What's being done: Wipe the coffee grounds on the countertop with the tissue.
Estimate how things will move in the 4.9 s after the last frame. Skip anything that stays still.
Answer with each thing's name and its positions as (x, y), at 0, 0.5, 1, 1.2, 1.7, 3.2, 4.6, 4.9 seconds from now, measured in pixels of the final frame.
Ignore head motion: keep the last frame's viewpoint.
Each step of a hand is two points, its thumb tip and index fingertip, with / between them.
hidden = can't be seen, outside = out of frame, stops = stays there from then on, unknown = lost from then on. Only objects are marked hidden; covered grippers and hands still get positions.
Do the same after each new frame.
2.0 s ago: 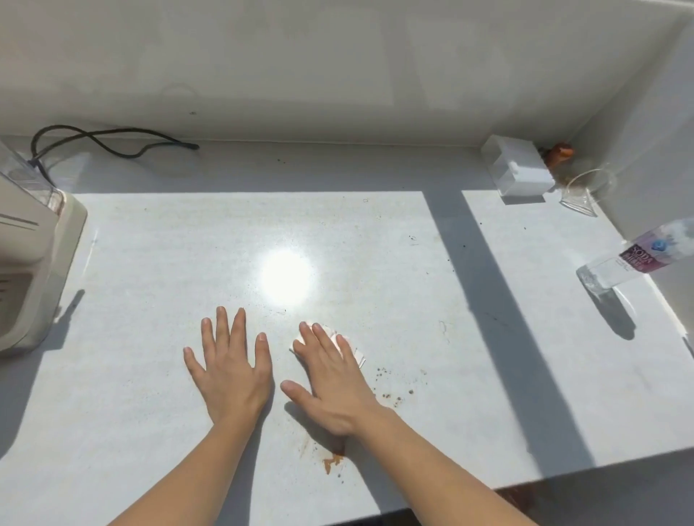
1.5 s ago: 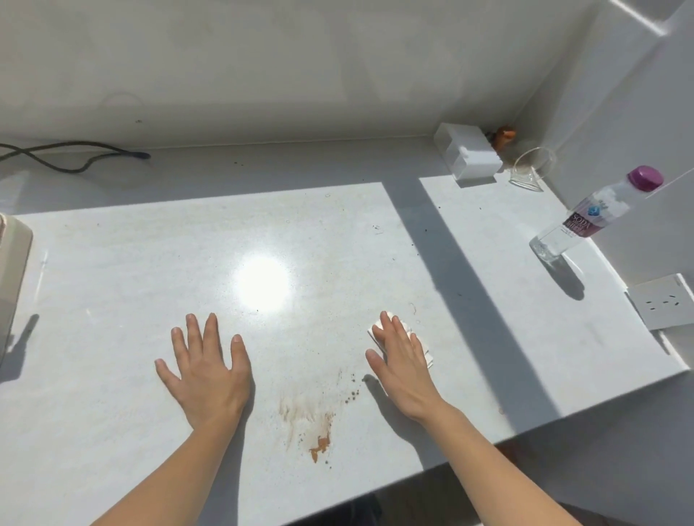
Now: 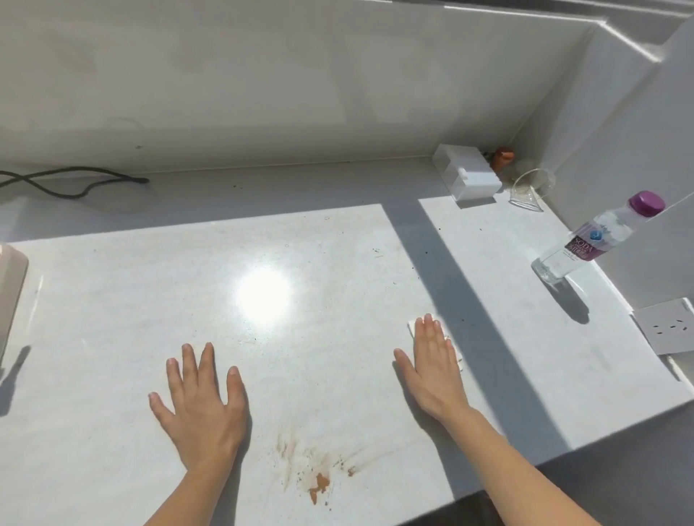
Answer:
white paper tissue: (434, 343) (427, 338) (385, 421) (402, 397) (409, 396) (287, 266) (143, 414) outside
left hand: (232, 372)/(208, 347) (228, 374)/(207, 348) (228, 371)/(205, 345) (231, 373)/(205, 347) (184, 431)/(175, 381) (154, 419)/(147, 379) (53, 503)/(63, 447) (74, 495)/(63, 452)
right hand: (399, 347)/(423, 315) (402, 354)/(414, 317) (369, 467)/(377, 405) (366, 423)/(387, 374) (372, 411)/(399, 366) (267, 285)/(279, 256) (112, 468)/(122, 400) outside

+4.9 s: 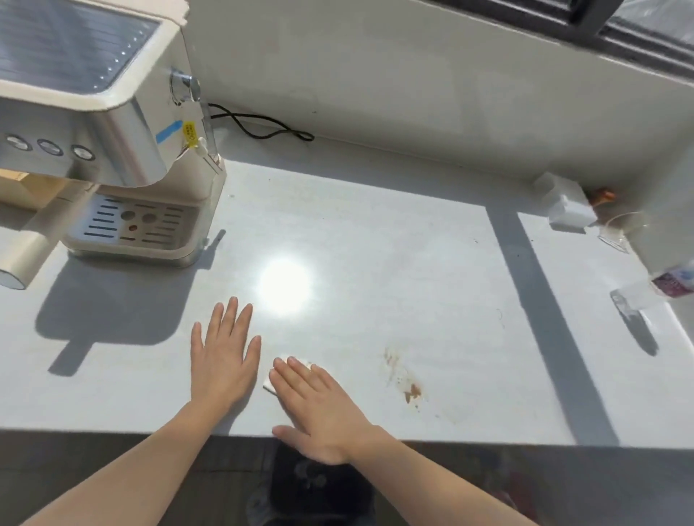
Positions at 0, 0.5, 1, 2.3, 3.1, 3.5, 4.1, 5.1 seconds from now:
white paper tissue: (288, 375) (311, 369) (316, 349) (399, 367) (235, 347) (393, 363) (325, 359) (440, 405)
left hand: (254, 333)/(246, 305) (349, 381)/(344, 342) (359, 368)/(334, 328) (422, 387)/(399, 347) (279, 336)/(235, 324) (431, 390)/(400, 349) (353, 373)/(321, 338) (439, 425)/(449, 380)
right hand: (275, 421)/(274, 366) (420, 339)/(419, 314) (497, 348)/(502, 323) stops

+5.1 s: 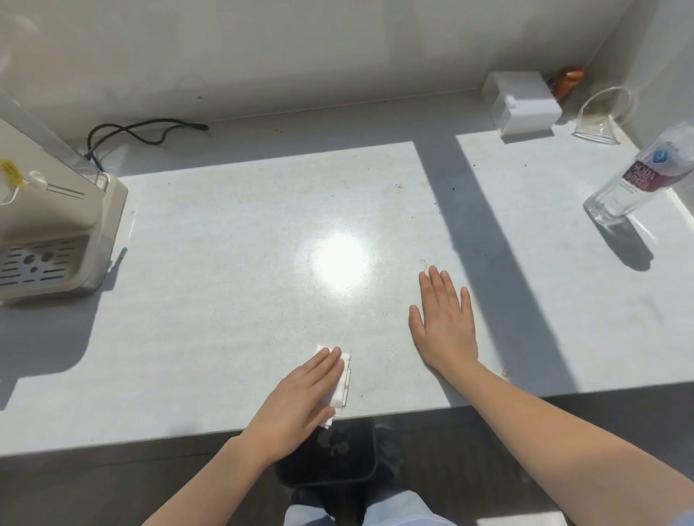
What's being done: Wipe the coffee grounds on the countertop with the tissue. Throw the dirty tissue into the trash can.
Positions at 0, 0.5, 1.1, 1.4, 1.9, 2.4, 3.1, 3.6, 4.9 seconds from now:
white paper tissue: (336, 382) (345, 387) (342, 414) (292, 396) (312, 377) (325, 383) (411, 342) (316, 403) (292, 276)
left hand: (337, 403)/(344, 354) (347, 432)/(355, 382) (340, 439)/(353, 418) (304, 388)/(314, 384) (327, 385)/(325, 357) (319, 374)/(325, 362) (288, 323)/(292, 295) (255, 339)/(256, 306) (171, 331)/(181, 300)
right hand: (417, 307)/(427, 273) (416, 307)/(426, 274) (417, 307)/(426, 275) (404, 310)/(400, 293) (308, 376)/(314, 374) (314, 420)/(310, 379) (416, 347)/(420, 353) (318, 401)/(327, 411) (295, 281)/(295, 287)

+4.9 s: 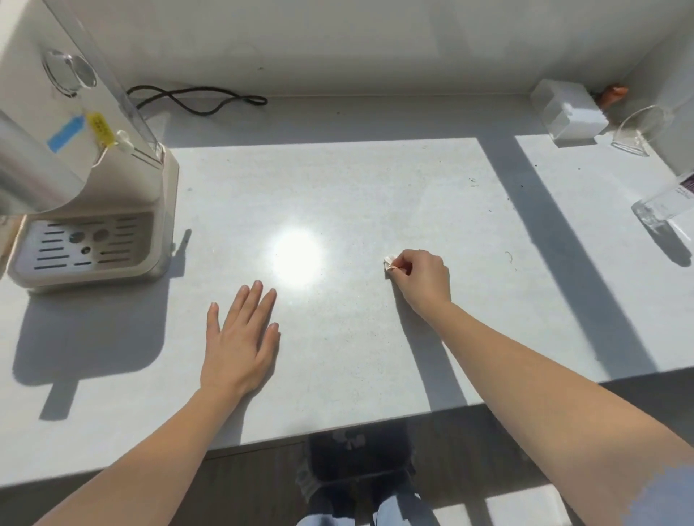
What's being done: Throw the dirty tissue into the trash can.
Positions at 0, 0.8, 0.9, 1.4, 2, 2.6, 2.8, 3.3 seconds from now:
white paper tissue: (389, 265) (472, 369) (487, 332) (337, 222) (273, 404) (379, 475) (391, 484) (378, 437)
left hand: (273, 322)/(271, 288) (249, 346)/(247, 316) (254, 348)/(249, 318) (242, 340)/(224, 304) (241, 347)/(225, 313) (372, 482)/(370, 456) (376, 481)/(375, 471) (374, 466)/(363, 461)
right hand: (392, 269)/(392, 276) (470, 368)/(479, 390) (484, 332)/(487, 350) (341, 224)/(340, 229) (278, 403)/(282, 403) (370, 465)/(365, 472) (393, 480)/(387, 481) (393, 450)/(394, 439)

